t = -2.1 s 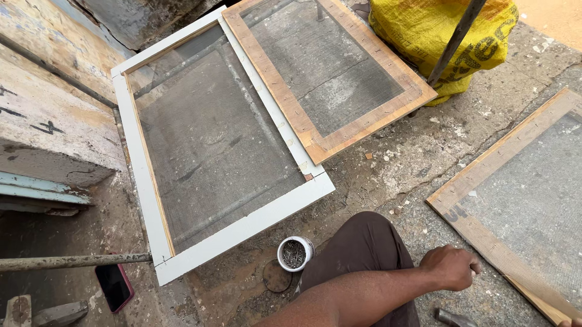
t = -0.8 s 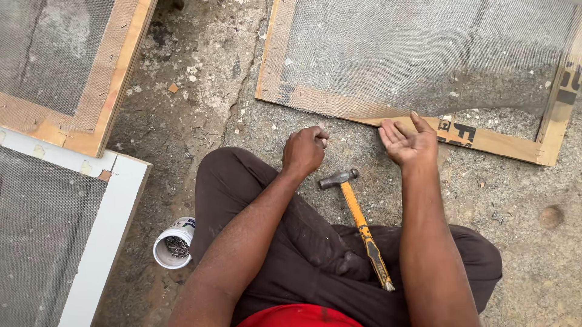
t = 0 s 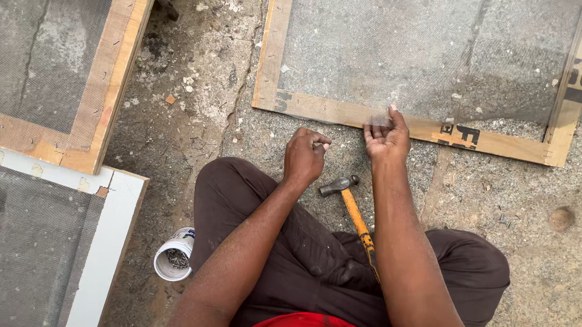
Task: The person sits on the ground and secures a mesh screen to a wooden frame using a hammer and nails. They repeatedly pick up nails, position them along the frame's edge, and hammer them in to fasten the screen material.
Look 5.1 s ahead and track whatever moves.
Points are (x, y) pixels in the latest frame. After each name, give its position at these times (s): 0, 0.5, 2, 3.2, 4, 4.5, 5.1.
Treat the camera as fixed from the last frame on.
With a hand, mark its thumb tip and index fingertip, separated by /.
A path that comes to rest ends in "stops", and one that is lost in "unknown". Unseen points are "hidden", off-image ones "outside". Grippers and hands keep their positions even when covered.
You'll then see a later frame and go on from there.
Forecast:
ball-peen hammer with yellow handle: (359, 223) (359, 223) (359, 223) (359, 223) (404, 161) (384, 145) (375, 158)
grey wire mesh sheet: (423, 51) (418, 60) (418, 62) (422, 58) (429, 34) stops
small metal nail: (321, 144) (357, 95) (354, 112) (351, 117) (350, 116) (348, 113) (347, 118)
left hand: (324, 145)/(327, 144) (357, 97)/(359, 85) (354, 107)/(355, 109) (353, 117)/(352, 115) (353, 116)/(352, 115) (348, 114)/(352, 110) (352, 117)/(350, 116)
right hand: (392, 108)/(388, 115) (380, 110)/(382, 116) (364, 118)/(361, 119) (363, 119)/(360, 123) (389, 172)/(404, 134) (375, 155)/(385, 121) (369, 162)/(381, 135)

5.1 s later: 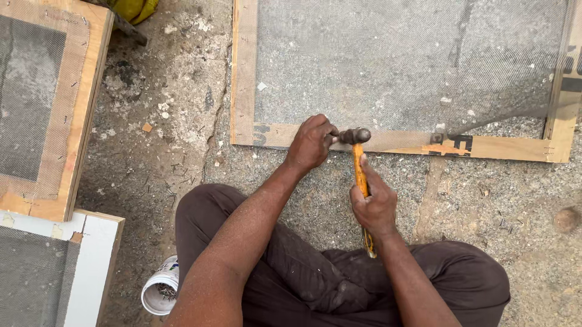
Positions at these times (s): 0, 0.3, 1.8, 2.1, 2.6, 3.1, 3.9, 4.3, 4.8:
ball-peen hammer with yellow handle: (362, 182) (380, 180) (377, 229) (380, 250) (333, 206) stops
wooden frame with black lettering: (405, 56) (405, 56) (400, 57) (385, 61) stops
grey wire mesh sheet: (405, 55) (405, 55) (402, 61) (410, 74) (475, 112) (475, 112) (382, 58) (386, 54) (387, 55)
small metal nail: hidden hidden hidden hidden (511, 219) (483, 215) (320, 114) (321, 112) (325, 116)
left hand: (338, 136)/(337, 135) (328, 154)/(329, 135) (305, 132)/(306, 132) (298, 139)/(303, 133) (331, 179)/(333, 166) (394, 222)/(398, 201) (320, 115)/(316, 103) (322, 113)/(320, 108) (323, 119)/(321, 116)
right hand: (357, 183)/(367, 156) (371, 180)/(386, 153) (371, 218)/(378, 186) (361, 238)/(368, 212) (510, 218)/(516, 216) (491, 215)/(489, 211) (426, 131)/(416, 136) (395, 135)/(399, 131) (352, 125)/(355, 135)

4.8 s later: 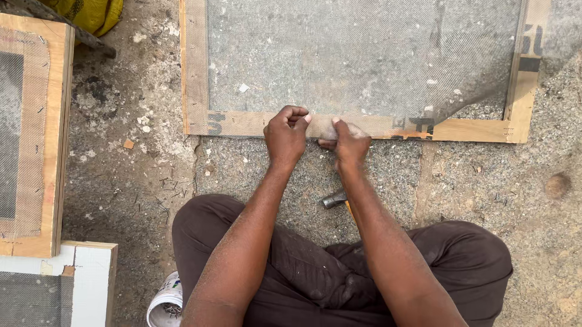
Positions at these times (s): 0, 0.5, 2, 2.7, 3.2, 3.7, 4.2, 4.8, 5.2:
ball-peen hammer with yellow handle: (346, 204) (346, 204) (346, 204) (346, 204) (346, 204) (360, 223) (375, 174) (354, 178) (353, 177)
grey wire mesh sheet: (361, 47) (364, 53) (364, 35) (340, 43) (357, 46) stops
small metal nail: (309, 114) (308, 114) (317, 120) (317, 128) (319, 129) (318, 123) (318, 130) stops
left hand: (308, 118)/(305, 115) (304, 111)/(295, 95) (315, 118)/(315, 120) (320, 127)/(316, 126) (321, 131)/(319, 128) (319, 130)/(319, 126) (320, 131)/(319, 128) (321, 133)/(321, 132) (320, 137)/(318, 129)
right hand: (337, 120)/(342, 129) (335, 118)/(336, 120) (314, 133)/(311, 137) (317, 135)/(316, 148) (319, 139)/(313, 142) (343, 196)/(350, 175) (351, 173)/(366, 139) (339, 175)/(351, 147) (343, 172)/(356, 144)

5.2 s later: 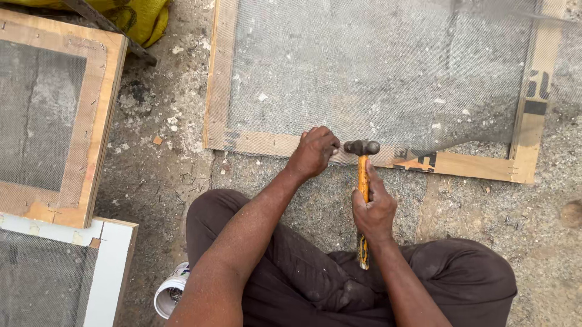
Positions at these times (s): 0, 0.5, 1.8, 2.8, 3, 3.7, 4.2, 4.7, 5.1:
ball-peen hammer with yellow handle: (364, 193) (364, 193) (366, 185) (358, 226) stops
small metal nail: hidden hidden hidden hidden hidden (512, 221) (512, 224) (549, 258) (494, 301)
left hand: (336, 153)/(334, 147) (321, 164)/(321, 160) (323, 161)/(321, 158) (311, 189)/(304, 176) (316, 206)/(309, 197) (322, 204)/(312, 199) (314, 209)/(304, 205) (392, 252)/(391, 225) (498, 316)/(501, 303)
right hand: (357, 190)/(371, 162) (355, 193)/(372, 170) (354, 184)/(359, 159) (476, 231)/(489, 214) (530, 234)/(537, 228) (512, 221)/(512, 219) (516, 226)/(517, 224) (548, 264)/(562, 258) (499, 306)/(500, 282)

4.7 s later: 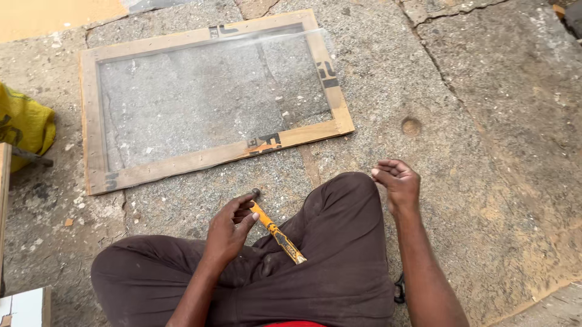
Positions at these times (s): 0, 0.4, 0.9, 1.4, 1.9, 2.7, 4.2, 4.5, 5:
wooden frame with black lettering: (214, 102) (214, 102) (214, 102) (200, 111) (197, 104) (210, 114) stops
grey wire mesh sheet: (214, 102) (214, 102) (214, 102) (203, 111) (199, 103) (205, 97) (212, 106) (207, 107) (205, 108)
small metal nail: (374, 169) (305, 197) (237, 169) (197, 158) (199, 150) (205, 147) (226, 156) (225, 158) (225, 163)
left hand: (256, 215)/(249, 198) (305, 202)/(305, 194) (235, 173)/(235, 166) (195, 160)/(194, 153) (198, 152)/(199, 149) (203, 148)/(203, 145) (225, 156)/(224, 156) (225, 157)/(224, 159) (224, 161)/(224, 163)
right hand: (376, 173)/(381, 165) (311, 199)/(312, 187) (328, 182)/(327, 171) (338, 105)/(354, 99) (333, 97)/(345, 99) (255, 137)/(260, 137) (237, 169)/(239, 182) (235, 168)/(237, 181) (233, 171)/(233, 178)

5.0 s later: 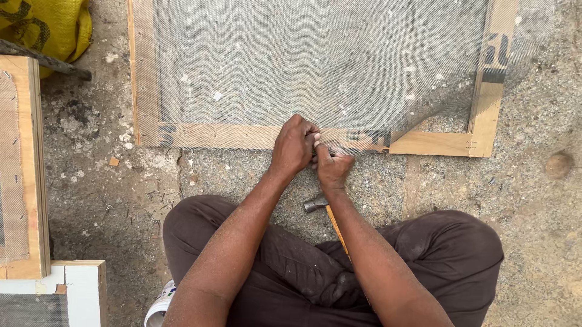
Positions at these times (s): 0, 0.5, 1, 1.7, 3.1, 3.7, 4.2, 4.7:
ball-peen hammer with yellow handle: (339, 234) (348, 242) (363, 168) (351, 166) (353, 188) (361, 176) (358, 223) (349, 224)
wooden frame with black lettering: (318, 53) (318, 53) (318, 53) (318, 53) (318, 53) (318, 53) (296, 61) (306, 50)
grey wire mesh sheet: (321, 53) (307, 64) (307, 64) (307, 64) (307, 64) (307, 64) (296, 63) (308, 51)
left hand: (317, 133)/(314, 134) (317, 141)/(315, 135) (315, 139)/(313, 137) (314, 138)/(310, 136) (310, 154)/(305, 151) (306, 154)/(304, 151) (293, 147)/(292, 144) (286, 137)/(291, 130)
right hand: (319, 143)/(316, 153) (331, 229)/(337, 193) (358, 180)/(354, 137) (340, 179)/(336, 143) (348, 184)/(341, 153) (350, 181)/(350, 152) (347, 224)/(350, 190) (506, 177)/(512, 166)

